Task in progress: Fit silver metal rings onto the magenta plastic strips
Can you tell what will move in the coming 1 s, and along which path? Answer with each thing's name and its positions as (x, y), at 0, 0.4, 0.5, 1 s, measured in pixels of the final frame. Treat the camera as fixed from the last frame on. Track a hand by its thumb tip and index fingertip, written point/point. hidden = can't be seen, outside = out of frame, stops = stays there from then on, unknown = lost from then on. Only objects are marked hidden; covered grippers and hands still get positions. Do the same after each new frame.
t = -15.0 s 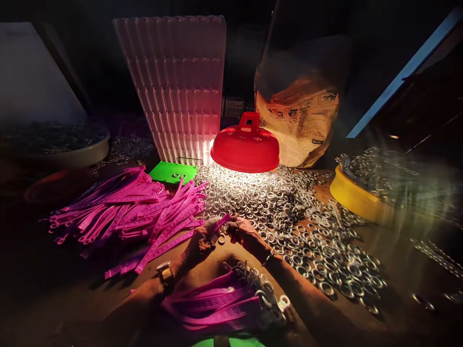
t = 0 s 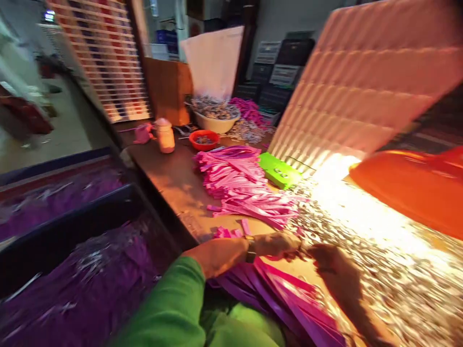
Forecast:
magenta plastic strip: (297, 248) (306, 241) (307, 240) (325, 246)
silver metal ring: hidden hidden (344, 245) (333, 251)
left hand: (299, 253)/(307, 256) (316, 231)/(309, 239) (320, 232)/(304, 236) (334, 247)/(307, 245)
right hand: (317, 255)/(312, 252) (352, 234)/(347, 237) (348, 238)/(344, 239) (334, 252)/(329, 252)

